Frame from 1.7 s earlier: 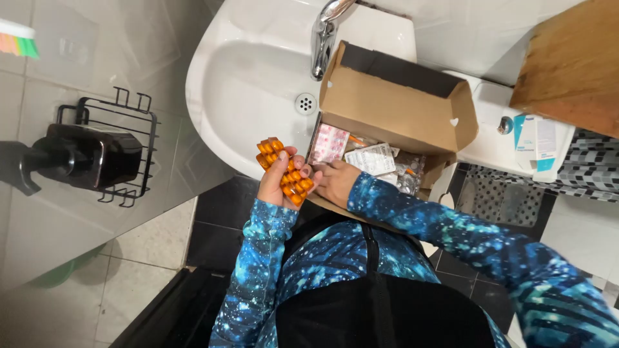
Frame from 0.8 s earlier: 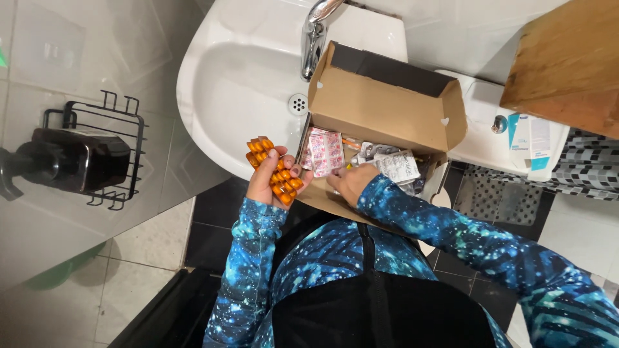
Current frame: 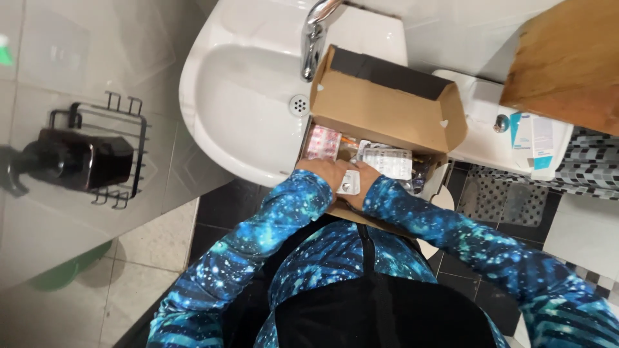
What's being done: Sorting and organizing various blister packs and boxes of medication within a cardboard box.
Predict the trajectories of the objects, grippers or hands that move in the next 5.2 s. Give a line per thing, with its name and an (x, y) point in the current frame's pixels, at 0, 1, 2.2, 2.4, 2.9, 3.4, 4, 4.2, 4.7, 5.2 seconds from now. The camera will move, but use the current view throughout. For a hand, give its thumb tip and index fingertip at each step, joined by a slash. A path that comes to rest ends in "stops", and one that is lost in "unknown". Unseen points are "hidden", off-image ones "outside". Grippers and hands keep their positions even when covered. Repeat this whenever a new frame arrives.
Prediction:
pink blister pack: (323, 143) (323, 143) (323, 143) (323, 143) (323, 143) (332, 148) (340, 143) (334, 137) stops
white amoxicillin blister pack: (388, 162) (388, 162) (388, 162) (388, 162) (388, 162) (388, 162) hidden hidden hidden (361, 171)
small silver tablet blister pack: (349, 182) (343, 189) (342, 192) (341, 192) (342, 193) (350, 191) stops
left hand: (332, 195)/(340, 168) (331, 176)/(334, 169) (325, 185)/(322, 181) (326, 174)/(322, 170) (331, 171)/(332, 168) (319, 165)/(322, 157) (337, 161)/(335, 149) (333, 158)/(334, 147) (342, 158)/(348, 152) (356, 175)/(359, 156)
right hand: (338, 193)/(332, 188) (360, 201)/(361, 198) (357, 200)/(351, 194) (357, 199)/(349, 193) (356, 199)/(352, 198) (355, 200)/(351, 198) (396, 180)/(392, 158) (394, 179)/(392, 154) (414, 162)/(408, 148) (417, 179)/(421, 177)

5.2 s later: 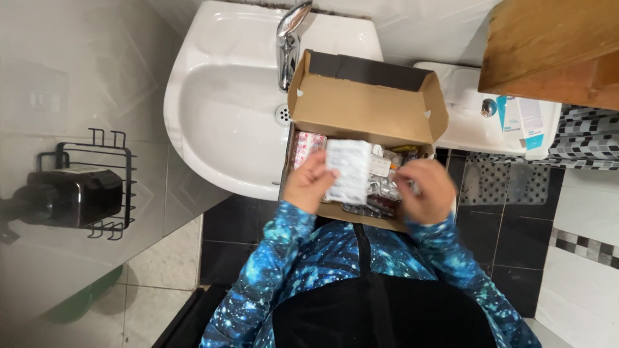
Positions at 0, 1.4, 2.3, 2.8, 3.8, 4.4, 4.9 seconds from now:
white amoxicillin blister pack: (347, 171) (289, 160) (304, 165) (322, 156) (295, 152) hidden hidden
silver capsule blister pack: hidden hidden (360, 183) (345, 183) (310, 168) (316, 166) (305, 173)
left hand: (339, 177)/(341, 157) (284, 162)/(281, 147) (292, 166)/(293, 144) (306, 166)/(320, 152) (301, 174)/(294, 136) (308, 166)/(297, 132) (272, 173)/(273, 141)
right hand: (397, 173)/(400, 171) (348, 209)/(344, 201) (379, 164)/(373, 163) (375, 195)/(378, 194) (383, 156)/(375, 146) (348, 177)/(342, 142) (313, 179)/(313, 168)

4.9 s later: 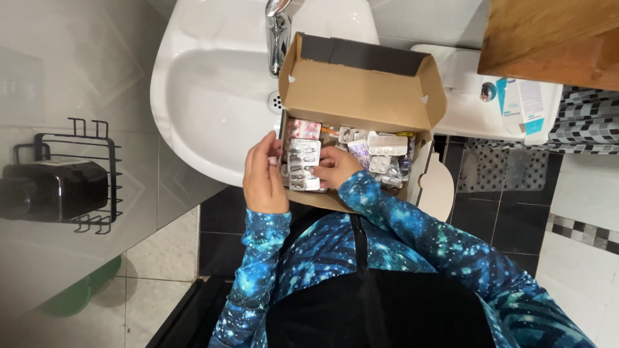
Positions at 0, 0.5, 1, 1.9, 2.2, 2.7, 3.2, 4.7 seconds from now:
purple-printed blister pack: (359, 153) (359, 153) (347, 155) (327, 158) (316, 176) (327, 170) (315, 174) (307, 168)
clear silver blister strip: hidden hidden hidden hidden hidden (383, 146) (388, 159) (318, 144)
left hand: (270, 164)/(270, 132) (283, 156)/(289, 141) (348, 153)/(349, 147) (321, 157)/(329, 138) (317, 164)/(315, 149) (321, 161)/(325, 136) (302, 143)/(321, 132) (305, 156)/(309, 139)
right hand: (312, 170)/(312, 159) (397, 150)/(393, 143) (402, 161)/(395, 150) (375, 161)/(366, 146) (386, 155)/(374, 144) (391, 152)/(385, 137) (400, 150)/(381, 133) (353, 148)/(347, 137)

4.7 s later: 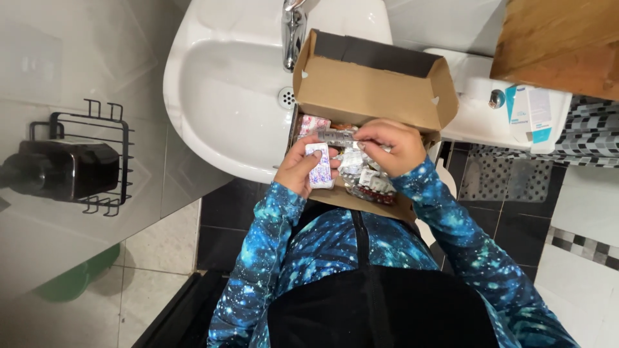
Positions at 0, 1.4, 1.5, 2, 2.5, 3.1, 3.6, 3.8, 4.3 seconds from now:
purple-printed blister pack: (318, 165) (307, 144) (307, 143) (309, 145) (347, 178) hidden hidden hidden hidden
blue-printed white blister pack: hidden (320, 151) (320, 151) (304, 159) (354, 185) (366, 166) (392, 161) (403, 152) (409, 155)
clear silver blister strip: (336, 137) (322, 123) stops
left hand: (316, 154)/(321, 138) (316, 153)/(313, 119) (316, 151)/(313, 119) (301, 153)/(297, 122) (347, 184)/(359, 152) (360, 181)/(369, 142) (377, 171)/(399, 140) (385, 164)/(407, 133) (404, 164)/(415, 131)
right hand: (366, 146)/(361, 135) (349, 164)/(344, 146) (352, 161)/(345, 141) (401, 146)/(391, 141) (379, 173)/(370, 178) (374, 172)/(376, 156) (398, 161)/(406, 154) (409, 157)/(416, 145) (420, 160)/(426, 139)

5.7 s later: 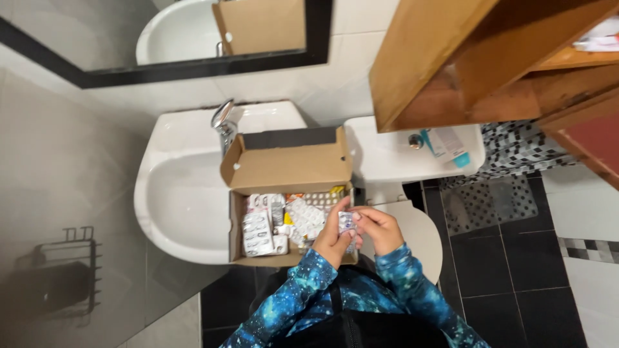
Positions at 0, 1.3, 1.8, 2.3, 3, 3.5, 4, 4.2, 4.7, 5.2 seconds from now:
purple-printed blister pack: hidden hidden hidden hidden (287, 232) (262, 233) hidden hidden hidden hidden
blue-printed white blister pack: (346, 221) (250, 235) (251, 233) (255, 233) (279, 230) (258, 229) (258, 241) (255, 241) (236, 242) (222, 244)
silver and black blister pack: hidden hidden (309, 213) (334, 200) (320, 214) (335, 202) (313, 209) (300, 212) (282, 204) (258, 246)
left hand: (350, 232)/(345, 199) (248, 233)/(243, 211) (249, 230)/(246, 209) (252, 231)/(251, 212) (270, 226)/(280, 206) (248, 229)/(255, 204) (255, 246)/(243, 209) (252, 248)/(245, 211) (239, 253)/(224, 213) (224, 249)/(213, 216)
right hand: (358, 217)/(349, 212) (336, 231)/(326, 227) (328, 230)/(323, 224) (339, 194)/(341, 189) (333, 210)/(326, 195) (339, 208)/(335, 188) (320, 211)/(317, 195) (308, 215)/(305, 198) (297, 201)/(292, 181) (269, 241)/(261, 235)

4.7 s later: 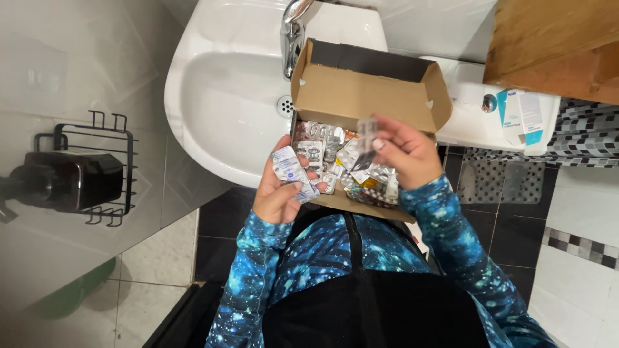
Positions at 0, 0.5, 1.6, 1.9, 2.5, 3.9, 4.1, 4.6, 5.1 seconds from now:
blue-printed white blister pack: (294, 174) (274, 172) (302, 172) (314, 172) (280, 172) hidden hidden (303, 160) (272, 173)
silver and black blister pack: (365, 144) (311, 183) hidden hidden (321, 181) (321, 181) hidden hidden hidden
narrow silver foil strip: hidden hidden (348, 158) (340, 168) (302, 152) hidden hidden hidden hidden
white round-tablet blister pack: (349, 155) (349, 155) (349, 155) (349, 155) (350, 150) (356, 154) (347, 156) (330, 164) (288, 172)
left hand: (297, 187)/(282, 138) (278, 179)/(265, 138) (318, 175)/(307, 141) (331, 176)/(325, 151) (289, 161)/(285, 148) (301, 156)/(303, 144) (305, 154)/(307, 142) (325, 167)/(313, 141) (283, 163)/(274, 146)
right hand: (379, 144)/(374, 118) (320, 179)/(311, 170) (368, 154)/(365, 154) (367, 167)/(365, 167) (350, 159)/(359, 140) (365, 158)/(358, 138) (357, 156)/(349, 139) (342, 170)/(334, 147) (319, 190)/(322, 175)

